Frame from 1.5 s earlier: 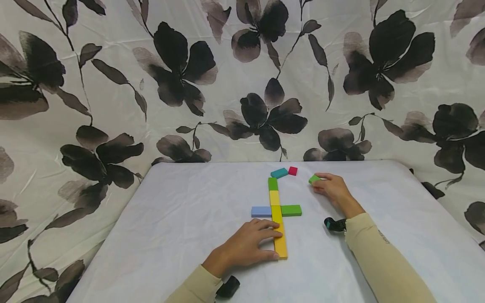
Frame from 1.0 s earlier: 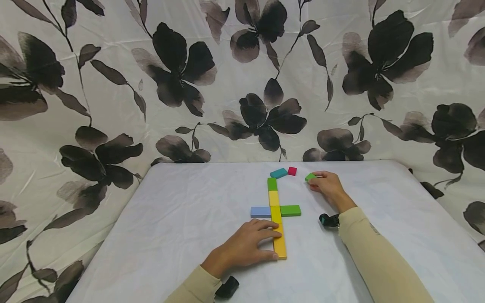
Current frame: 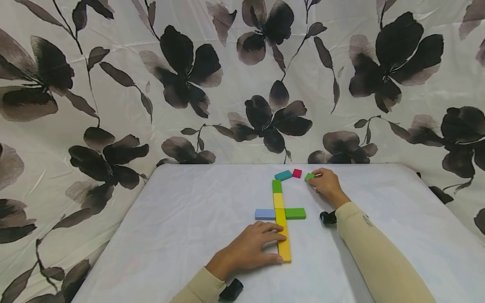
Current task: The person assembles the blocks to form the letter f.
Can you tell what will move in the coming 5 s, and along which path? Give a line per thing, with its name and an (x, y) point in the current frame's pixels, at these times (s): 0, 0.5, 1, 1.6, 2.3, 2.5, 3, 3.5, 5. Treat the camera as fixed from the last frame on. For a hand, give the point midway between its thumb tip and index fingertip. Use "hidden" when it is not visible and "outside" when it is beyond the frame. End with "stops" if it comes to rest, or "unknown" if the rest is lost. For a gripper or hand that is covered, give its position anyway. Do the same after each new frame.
right hand: (302, 176) (302, 175) (300, 175) (300, 175) (303, 176) (305, 177) (313, 181) (330, 184) (350, 210)

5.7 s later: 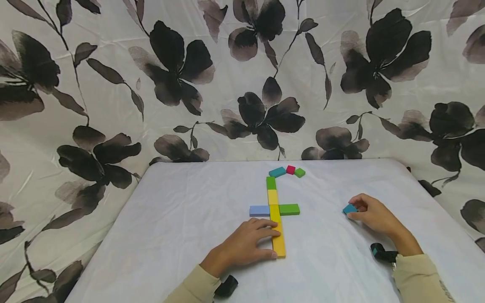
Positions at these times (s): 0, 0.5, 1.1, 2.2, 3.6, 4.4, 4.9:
small blue square block: (349, 210) (350, 209) (344, 204) (325, 190) (315, 180) (312, 178) (309, 178)
right hand: (338, 207) (338, 207) (333, 202) (315, 187) (306, 178) (304, 175) (301, 176)

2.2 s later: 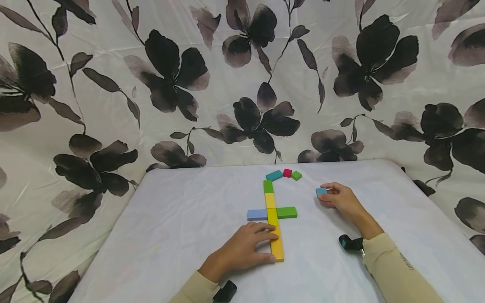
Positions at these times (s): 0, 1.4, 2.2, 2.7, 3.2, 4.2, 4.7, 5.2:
small blue square block: (321, 192) (311, 182) (309, 181) (306, 180) (305, 180) stops
right hand: (311, 189) (302, 180) (301, 178) (298, 178) stops

